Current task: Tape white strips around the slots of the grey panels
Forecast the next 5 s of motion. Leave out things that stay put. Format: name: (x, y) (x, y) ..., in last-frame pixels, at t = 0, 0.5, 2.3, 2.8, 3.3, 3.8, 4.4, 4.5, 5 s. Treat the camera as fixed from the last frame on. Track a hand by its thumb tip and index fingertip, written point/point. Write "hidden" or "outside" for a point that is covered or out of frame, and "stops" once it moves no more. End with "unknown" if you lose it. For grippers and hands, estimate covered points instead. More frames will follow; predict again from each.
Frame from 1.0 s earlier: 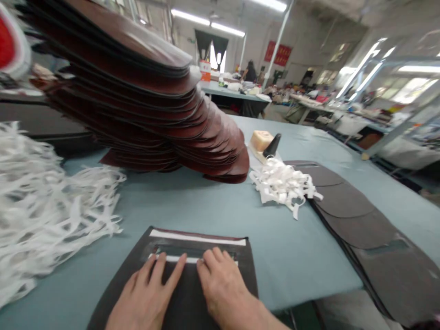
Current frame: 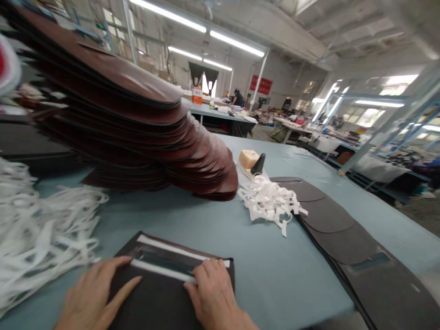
grey slotted panel with brown back: (162, 293) (155, 322) (154, 306) (171, 296) (185, 259) (185, 259) (161, 271) (157, 275) (144, 286)
narrow white strip: (162, 270) (188, 282) (178, 278) (175, 281) (161, 286) stops
narrow white strip: hidden hidden hidden hidden hidden (94, 247) (190, 226) (177, 251) (159, 300)
left hand: (134, 268)/(133, 257) (128, 280)/(125, 266) (131, 283)/(152, 266) outside/(150, 279) (120, 248)/(133, 237) (68, 261)/(77, 245) (118, 270)/(124, 252) (142, 260)/(149, 240) (102, 327)/outside
right hand: (191, 283)/(196, 279) (148, 265)/(140, 267) unknown

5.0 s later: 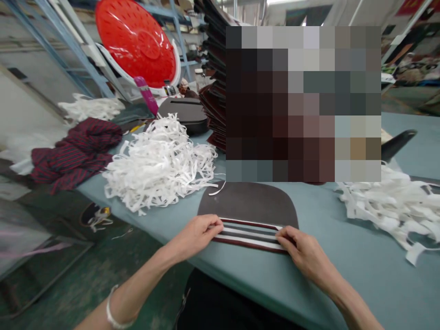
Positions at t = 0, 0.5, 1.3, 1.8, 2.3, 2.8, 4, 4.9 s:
grey slotted panel with brown back: (249, 213) (249, 213) (249, 213) (249, 213) (249, 213) (249, 213) (249, 213) (257, 218)
narrow white strip: (250, 232) (249, 240) (250, 239) (250, 239) (249, 238) (243, 230) (236, 228) (252, 237)
left hand: (223, 225)/(222, 233) (210, 226)/(211, 230) (207, 226)/(208, 229) (213, 237)/(220, 228) (212, 243)/(225, 229) (221, 228)/(226, 217) (218, 227)/(225, 218) (218, 228)/(229, 220)
right hand: (281, 235)/(280, 243) (282, 254)/(285, 257) (284, 252)/(288, 256) (287, 251)/(289, 259) (288, 251)/(289, 255) (262, 234)/(258, 236) (246, 238)/(238, 228) (289, 262)/(278, 255)

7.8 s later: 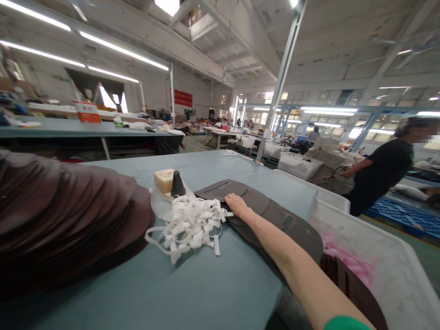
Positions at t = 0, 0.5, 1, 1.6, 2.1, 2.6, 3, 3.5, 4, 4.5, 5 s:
grey slotted panel with brown back: (244, 198) (252, 198) (274, 198) outside hidden hidden hidden outside outside outside hidden

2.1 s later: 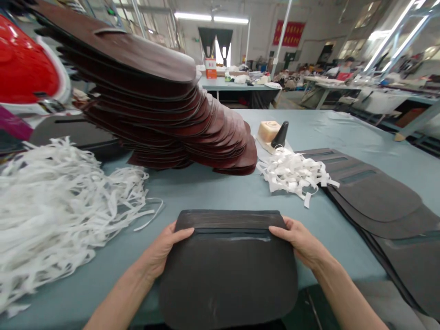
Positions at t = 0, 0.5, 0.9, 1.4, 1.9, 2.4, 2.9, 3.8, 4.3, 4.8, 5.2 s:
grey slotted panel with brown back: (229, 266) (221, 282) (219, 248) (238, 219) (238, 219) (227, 242) (214, 260) stops
wide white strip: hidden hidden hidden hidden (238, 170) (180, 214) (205, 254) (223, 224) (221, 225) (219, 224) (210, 220)
right hand: (270, 229)/(265, 225) (290, 267)/(269, 248) (265, 246)/(263, 231) (293, 194)/(291, 182) (276, 181)/(272, 176) (239, 222)/(235, 212) (231, 248)/(231, 252) unknown

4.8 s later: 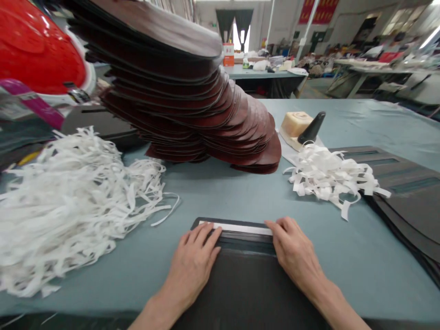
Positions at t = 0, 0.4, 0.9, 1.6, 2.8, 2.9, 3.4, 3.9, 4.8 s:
grey slotted panel with brown back: (241, 275) (241, 275) (241, 275) (228, 282) (226, 288) (224, 288) (223, 278) (227, 294) (213, 285)
wide white strip: (239, 228) (217, 227) (229, 235) (227, 247) (230, 257) (229, 256) (205, 249) (228, 255) (213, 272)
left hand: (211, 241)/(219, 227) (204, 236)/(208, 220) (201, 231)/(205, 211) (201, 231)/(208, 216) (215, 238)/(224, 227) (213, 239)/(222, 227) (218, 242)/(222, 230) (217, 242)/(222, 229) (189, 238)/(198, 224)
right hand: (275, 234)/(265, 227) (238, 223)/(247, 221) (206, 223)/(200, 219) (278, 232)/(267, 229) (281, 251)/(268, 244) (275, 246)/(265, 242) (237, 240)/(227, 234) (273, 256)/(261, 245) (206, 223)/(199, 223)

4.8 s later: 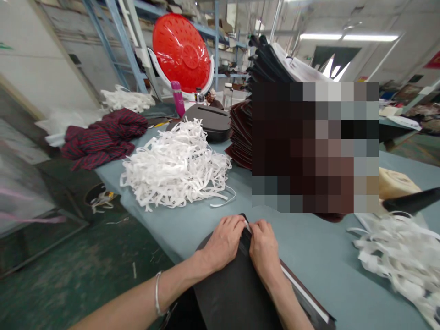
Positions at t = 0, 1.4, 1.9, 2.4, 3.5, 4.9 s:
wide white strip: (292, 278) (293, 268) stops
narrow white strip: (230, 199) (230, 199) (225, 212) (235, 227) (267, 278) (265, 260)
left hand: (239, 234)/(249, 227) (220, 209)/(222, 206) (230, 233)/(232, 240) (233, 228)/(239, 228) (247, 253)/(245, 262) (233, 224)/(234, 224)
right hand: (255, 231)/(248, 227) (259, 235)/(253, 229) (251, 246)/(247, 253) (239, 225)/(238, 226) (305, 308)/(298, 302) (301, 293)/(299, 301)

